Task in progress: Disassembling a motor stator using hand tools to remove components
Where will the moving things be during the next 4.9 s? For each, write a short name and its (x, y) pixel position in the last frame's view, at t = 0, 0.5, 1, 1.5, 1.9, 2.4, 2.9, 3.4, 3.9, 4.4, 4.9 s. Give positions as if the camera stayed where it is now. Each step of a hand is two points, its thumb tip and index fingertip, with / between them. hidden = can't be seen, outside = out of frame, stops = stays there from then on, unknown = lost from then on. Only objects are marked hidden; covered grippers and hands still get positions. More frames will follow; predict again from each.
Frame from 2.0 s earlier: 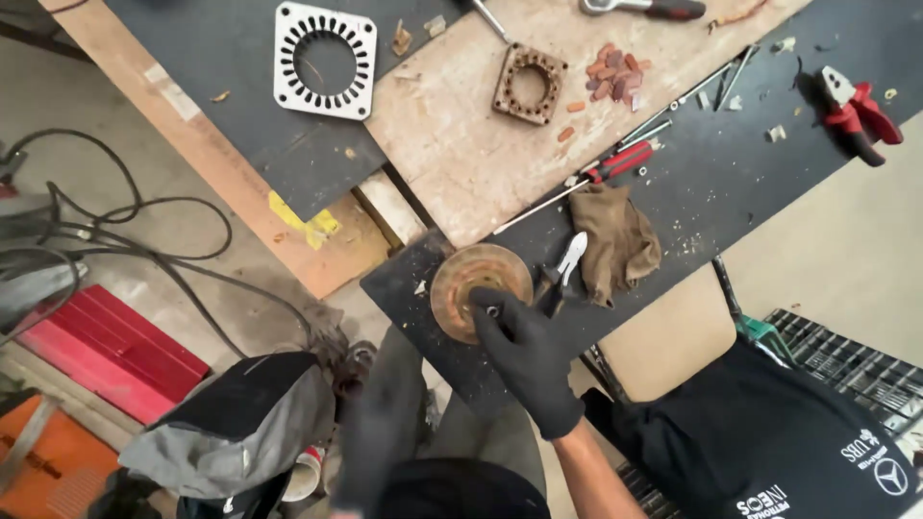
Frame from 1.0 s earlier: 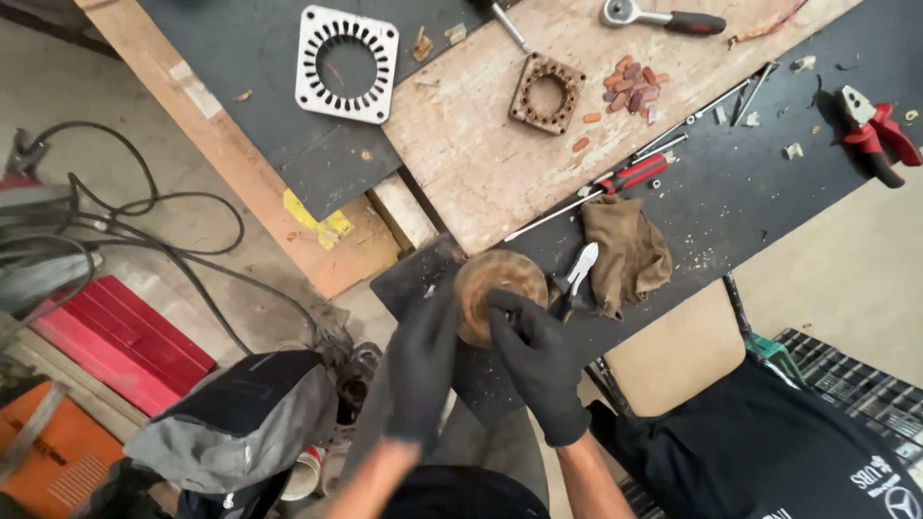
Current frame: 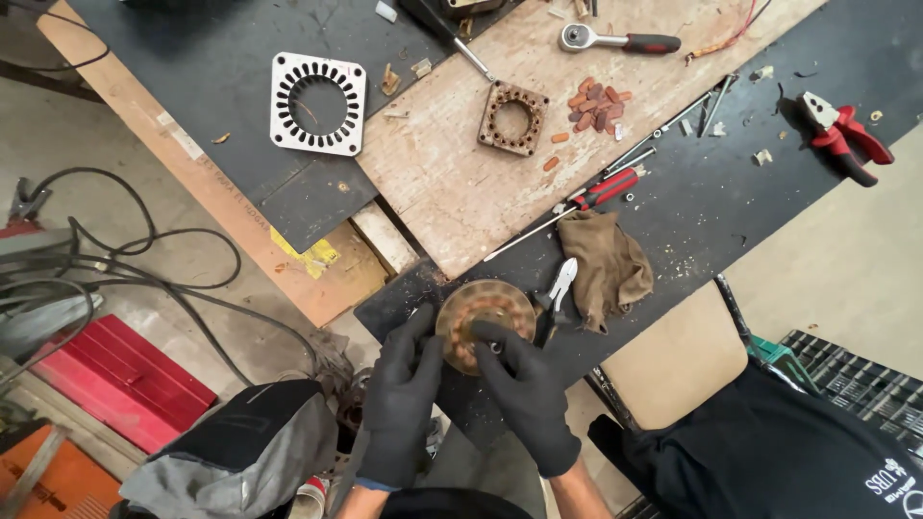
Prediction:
round stator with copper windings: (486, 326) (484, 329) (483, 330) (485, 329) (469, 330) (460, 321) stops
left hand: (435, 340)/(428, 309) (437, 339)/(430, 310) (438, 337)/(432, 306) (440, 332)/(434, 303) (436, 388)/(430, 357) (421, 347)/(417, 320) (409, 330)/(402, 297) (417, 330)/(411, 294) (400, 325)/(398, 290) (325, 274)/(269, 269) (364, 252)/(343, 236)
right hand: (478, 345)/(470, 331) (480, 351)/(473, 333) (515, 365)/(511, 343) (529, 374)/(528, 356) (532, 358)/(537, 327) (514, 357)/(509, 327) (527, 316)/(531, 287) (527, 326)/(548, 303) (528, 310)/(539, 312) (549, 310)/(552, 321) (579, 303)/(576, 333)

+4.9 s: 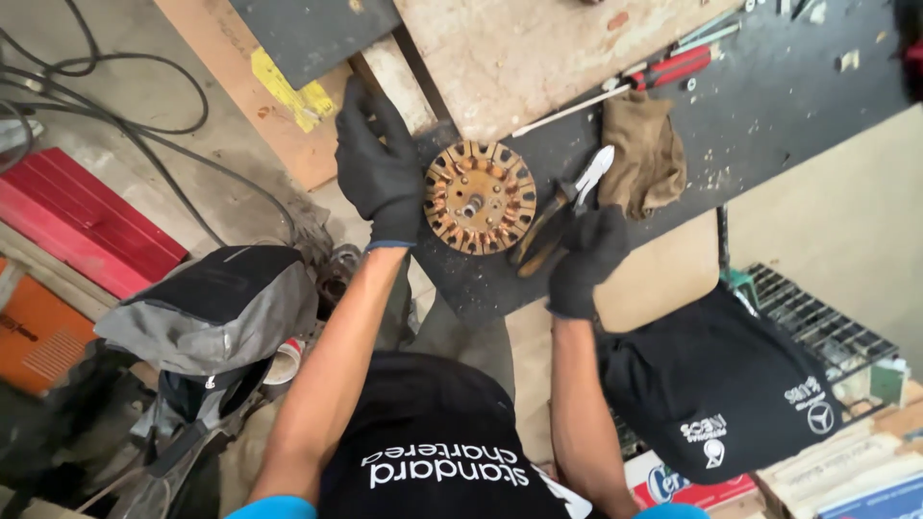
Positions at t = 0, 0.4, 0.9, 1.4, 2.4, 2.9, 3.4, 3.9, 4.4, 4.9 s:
black-handled diagonal cutters: (568, 202) (568, 202) (568, 202) (568, 202) (568, 202) (568, 202) (577, 208) (575, 296) (545, 285) (528, 279)
left hand: (387, 103)/(361, 78) (383, 104)/(359, 79) (383, 106)/(357, 82) (386, 110)/(353, 82) (404, 114)/(394, 153) (401, 117)/(395, 151) (403, 119)/(396, 148) (549, 302)/(551, 288) (535, 269)/(541, 303) (503, 286)/(516, 299)
right hand: (610, 204)/(598, 235) (704, 234)/(632, 151) (684, 247)/(660, 238) (653, 263)/(645, 270) (682, 236)/(672, 239) (574, 228)/(605, 236) (533, 230)/(581, 225) (585, 287)/(569, 316) (572, 303)/(559, 324) (568, 316)/(546, 308)

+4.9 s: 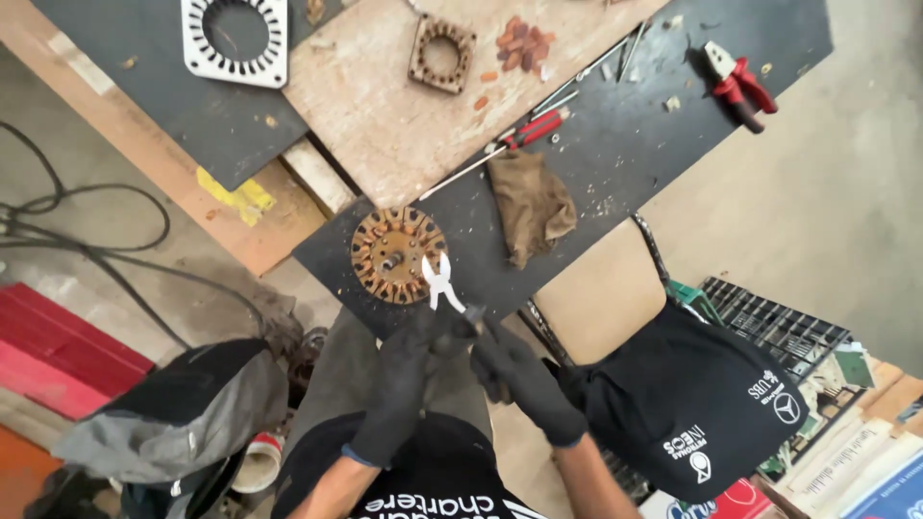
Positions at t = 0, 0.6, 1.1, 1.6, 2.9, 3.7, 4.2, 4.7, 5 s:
black-handled diagonal cutters: (443, 308) (439, 306) (432, 307) (410, 360) (397, 389) (411, 395) (363, 371) (333, 373) (318, 379)
red-handled combination pliers: (737, 85) (731, 79) (620, 282) (547, 368) (589, 398) (550, 455) (561, 379) outside (609, 465)
left hand: (424, 319)/(441, 330) (412, 283)/(417, 337) (386, 292)/(411, 332) (370, 330)/(397, 368) (339, 359)/(388, 410) (338, 330)/(363, 385) (317, 320)/(362, 369) (300, 330)/(343, 382) (292, 326)/(333, 383)
right hand: (484, 334)/(467, 332) (706, 116)/(739, 83) (613, 332)/(624, 295) (525, 405)/(542, 393) (544, 456)/(551, 447) outside (524, 405)/(536, 393) (580, 496)/(572, 483) (542, 437)/(563, 463)

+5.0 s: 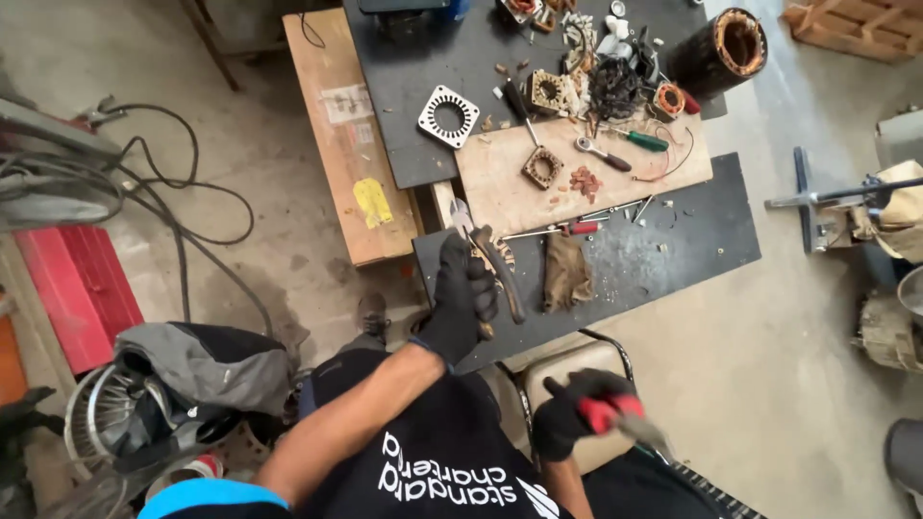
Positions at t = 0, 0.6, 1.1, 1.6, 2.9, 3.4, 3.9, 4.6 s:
black-handled diagonal cutters: (482, 257) (489, 266) (514, 273) (549, 300) (476, 315) (454, 314) (462, 301) (441, 310)
red-handled combination pliers: (611, 412) (568, 363) (554, 340) (672, 353) (600, 402) (646, 457) (533, 359) (560, 385)
left hand: (463, 238)/(474, 276) (466, 244)/(495, 276) (480, 269)/(511, 298) (503, 283)/(515, 289) (476, 264)/(465, 261) (451, 262)/(453, 250) (474, 262)/(467, 269) (440, 259)/(442, 250)
right hand: (578, 360)/(590, 375) (540, 342)/(563, 339) (532, 340)/(528, 337) (632, 340)/(633, 331) (553, 413)/(589, 385) (563, 415)/(579, 416) (522, 405)/(539, 374) (520, 403)/(546, 372)

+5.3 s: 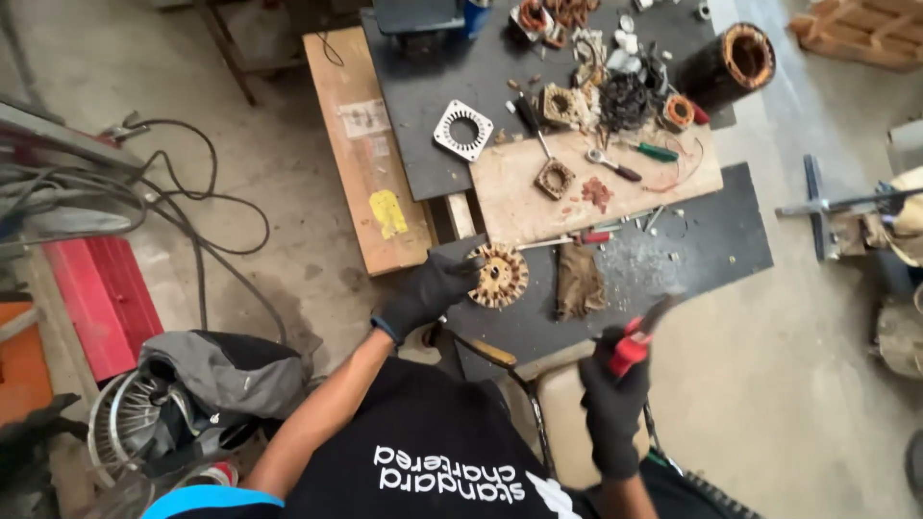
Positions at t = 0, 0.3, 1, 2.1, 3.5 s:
black-handled diagonal cutters: (450, 332) (459, 353) (489, 304) (476, 335) (509, 353)
red-handled combination pliers: (632, 345) (564, 320) (571, 323) (536, 306) (564, 395)
left hand: (480, 283)/(485, 271) (492, 295)/(489, 294) (468, 235)/(464, 266) (489, 289)/(506, 297) (518, 357)/(534, 343)
right hand: (578, 364)/(600, 336) (536, 347)/(558, 301) (543, 339)/(544, 326) (512, 320)/(513, 299) (544, 405)/(560, 398)

